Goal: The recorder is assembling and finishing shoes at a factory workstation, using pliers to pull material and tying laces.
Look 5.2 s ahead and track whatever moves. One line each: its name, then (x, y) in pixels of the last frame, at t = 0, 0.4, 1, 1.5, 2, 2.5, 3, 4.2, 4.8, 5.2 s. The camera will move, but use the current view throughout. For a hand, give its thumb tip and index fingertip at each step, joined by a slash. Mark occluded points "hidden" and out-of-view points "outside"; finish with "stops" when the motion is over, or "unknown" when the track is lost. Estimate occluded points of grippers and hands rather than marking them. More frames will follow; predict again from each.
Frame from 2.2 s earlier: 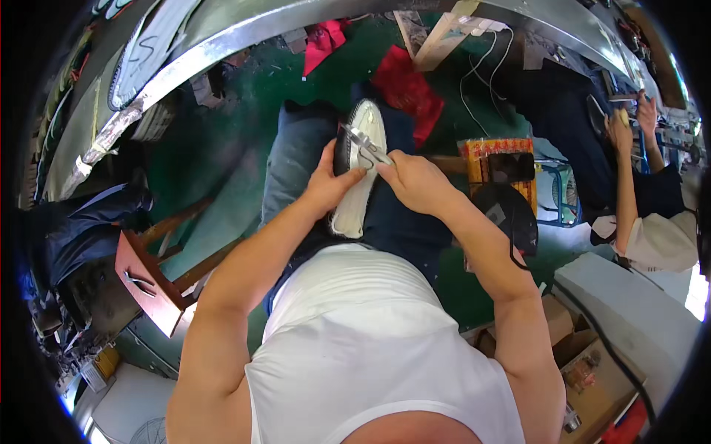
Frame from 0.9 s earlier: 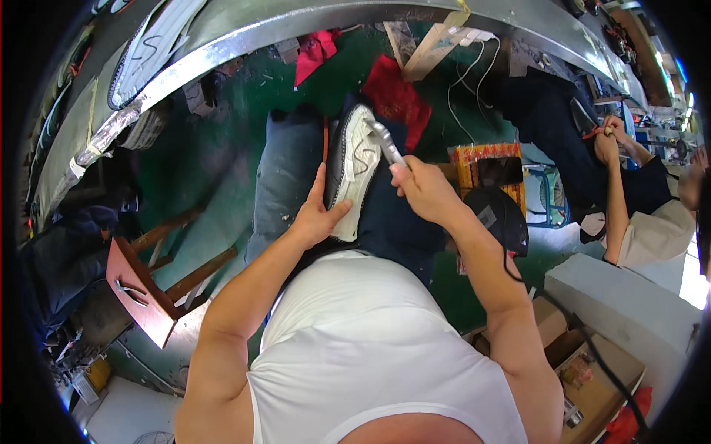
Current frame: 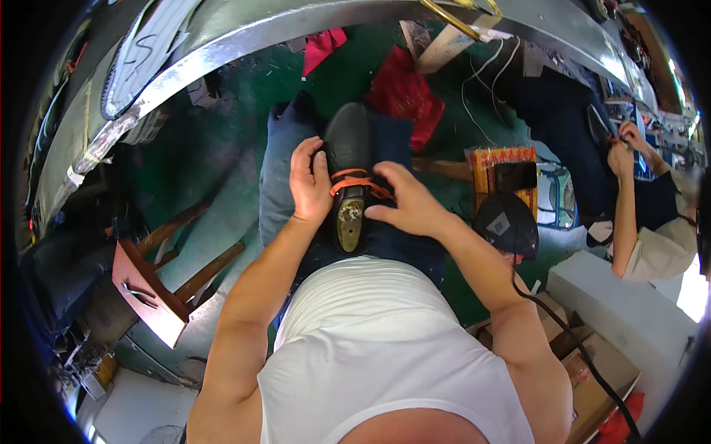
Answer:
black shoe with orange laces: (350, 178) (344, 181) (342, 191) (344, 185) (346, 179) (346, 178) (347, 180) (313, 151) outside outside
metal lasting pliers with brass-colored handles: (447, 16) (447, 16) (447, 16) (447, 16) (447, 16) (447, 16) (447, 16) outside (423, 110) (398, 113)
black shoe with brown laces: (144, 53) (144, 53) (144, 53) (144, 53) (144, 53) (144, 53) (144, 53) (144, 53) (144, 53) (155, 38)
left hand: (320, 153)/(321, 142) (339, 174)/(339, 170) (347, 161)/(350, 156) (337, 164)/(341, 161) (302, 163)/(292, 155) (313, 201)/(318, 204) (345, 182)/(352, 175) (303, 186)/(310, 107) outside outside
right hand: (372, 201)/(380, 185) (380, 195)/(396, 191) (357, 134)/(350, 132) (352, 153)/(340, 161) (374, 139)/(363, 134) (369, 149)/(369, 146) (352, 189)/(351, 188) (444, 20)/outside (410, 155)/(405, 133) (383, 152)/(380, 129)

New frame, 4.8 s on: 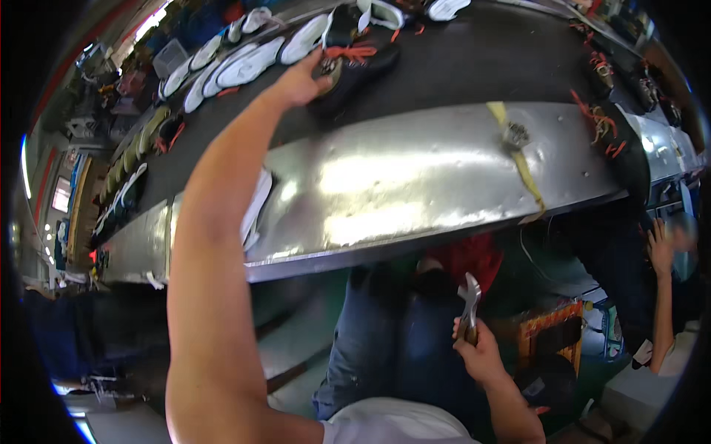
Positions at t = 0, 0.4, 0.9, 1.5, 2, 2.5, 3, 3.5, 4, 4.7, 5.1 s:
metal lasting pliers with brass-colored handles: (470, 309) (437, 346) (409, 429) outside (397, 405) (391, 384) (432, 375) (412, 416) (411, 406) (422, 380) (419, 369)
black shoe with brown laces: (257, 209) (241, 216) (388, 379) (392, 379) (392, 372) (396, 366) (409, 353) (422, 350) (424, 340) (424, 342) (424, 347)
left hand: (332, 80)/(320, 49) (266, 172)/(262, 148) (379, 376)/(371, 336) (377, 370)/(376, 339) (371, 358)/(372, 332) (378, 351)/(376, 321) (379, 383)/(395, 344) (406, 394)/(391, 351) (381, 352)/(392, 340) (402, 362)/(396, 338) (409, 365)/(413, 339)
right hand: (456, 343)/(455, 322) (428, 351)/(429, 329) (425, 415)/(425, 399) (414, 412)/(407, 411) (423, 390)/(426, 379) (411, 373)/(421, 367) (432, 374)/(436, 364) (448, 398)/(439, 380) (431, 398)/(437, 388) (440, 368)/(447, 362) (435, 348)/(447, 342)

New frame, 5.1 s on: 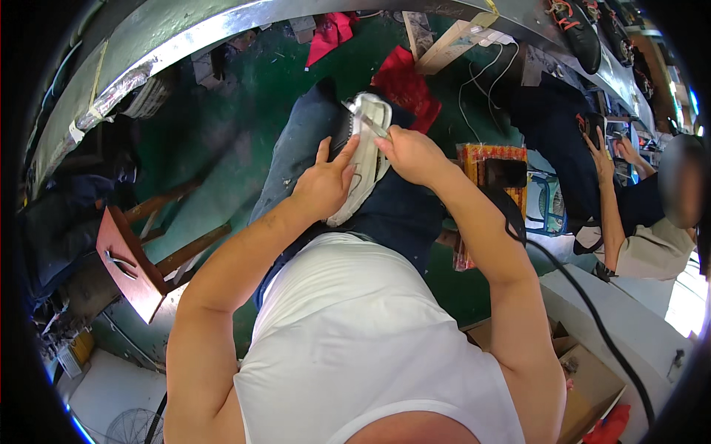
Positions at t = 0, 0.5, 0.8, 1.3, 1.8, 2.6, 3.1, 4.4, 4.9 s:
metal lasting pliers with brass-colored handles: (372, 125) (372, 170) (417, 172) (398, 175) (384, 174) (382, 171) (396, 175) (368, 201) (368, 209)
black shoe with brown laces: (362, 158) (357, 162) (355, 149) (341, 167) (359, 171) (357, 168) (353, 169) stops
left hand: (349, 167)/(352, 135) (341, 190)/(324, 153) (326, 199)/(321, 141) (343, 166)/(335, 143) (335, 163)/(335, 154) (348, 148)/(343, 133) (341, 154)/(353, 130) (361, 158)/(352, 146) (356, 163)/(340, 139)
right hand: (382, 132)/(392, 136) (380, 182)/(393, 188) (415, 180)/(408, 190) (404, 204)/(406, 201) (396, 201)/(402, 203) (382, 193)/(391, 195) (403, 184)/(393, 198) (398, 214)/(392, 196) (376, 223)/(382, 211)

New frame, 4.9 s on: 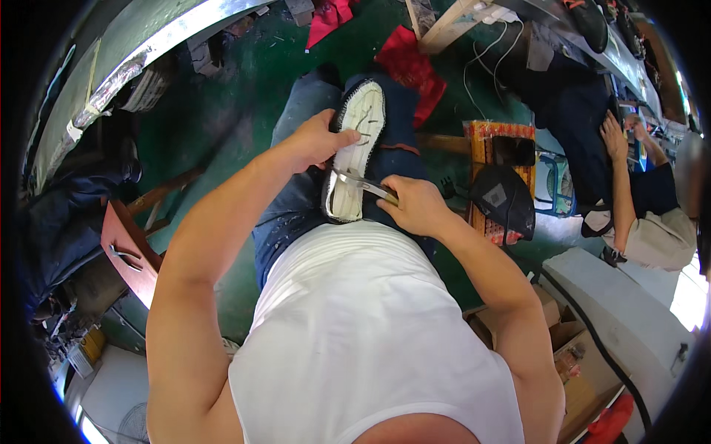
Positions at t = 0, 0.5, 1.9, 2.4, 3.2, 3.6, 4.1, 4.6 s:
metal lasting pliers with brass-colored handles: (372, 188) (367, 203) outside (383, 6) hidden hidden hidden hidden
black shoe with brown laces: (353, 150) (360, 150) (342, 146) (334, 145) (346, 124) (342, 132) (334, 149) (334, 158)
left hand: (357, 140)/(340, 117) (359, 155)/(343, 122) (310, 106)/(350, 127) (305, 148)/(307, 136) (310, 99)/(298, 86) (350, 77)/(328, 64) (341, 81)/(313, 71) (335, 86)/(308, 80)
right hand: (380, 201)/(387, 189) (389, 215)/(397, 206) outside (369, 127)/(380, 103) (375, 135)/(388, 133) (338, 165)/(363, 168) (346, 187)/(371, 184) (347, 228)/(366, 220)

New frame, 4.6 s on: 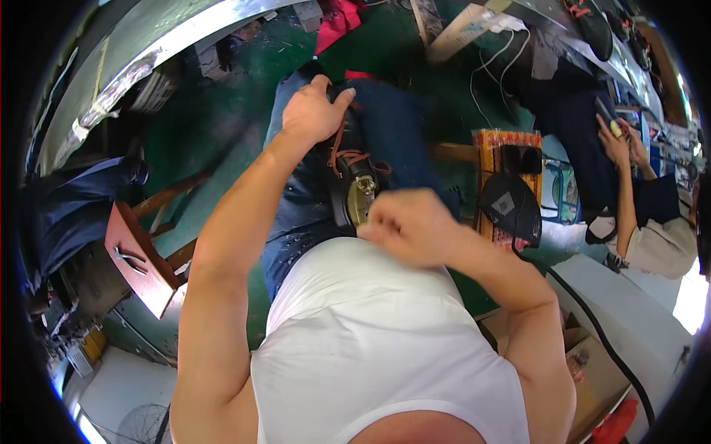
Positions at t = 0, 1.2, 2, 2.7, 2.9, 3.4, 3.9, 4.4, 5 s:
black shoe with brown laces: (352, 166) (364, 169) (352, 158) (350, 145) (350, 146) (346, 148) (351, 148) stops
left hand: (352, 94)/(325, 87) (380, 89)/(357, 81) (338, 80)/(334, 72) (293, 119)/(305, 127) (311, 113)/(324, 124) (355, 120)/(361, 138) (343, 132)/(350, 123) (288, 130)/(288, 107) (328, 159)/(333, 159)
right hand: (365, 237)/(383, 229) (372, 189)/(394, 195) (394, 182)/(390, 164) (379, 148)/(377, 144) (371, 155)/(371, 142) (358, 110)/(350, 94) (357, 128)/(347, 140) (386, 134)/(375, 124) (363, 128)/(365, 131)

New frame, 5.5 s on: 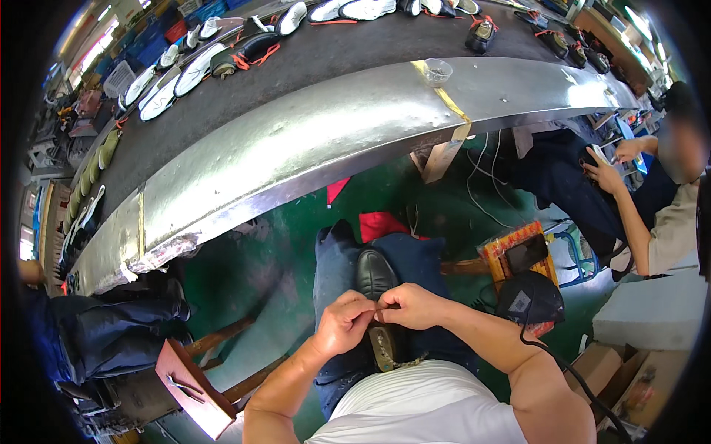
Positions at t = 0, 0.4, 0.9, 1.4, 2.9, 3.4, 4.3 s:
metal lasting pliers with brass-colored handles: hidden hidden hidden hidden (413, 236) (406, 234) (460, 265)
black shoe with brown laces: (380, 309) (380, 315) (371, 325) (328, 221) hidden hidden (448, 30)
left hand: (370, 314)/(373, 309) (375, 345)/(359, 317) (358, 340)/(349, 310) (270, 267)/(256, 197) (562, 160)/(550, 155) (250, 54)/(247, 62) (236, 213)/(204, 179)
right hand: (376, 320)/(385, 320) (418, 324)/(421, 320) (628, 416)/(648, 354) unknown

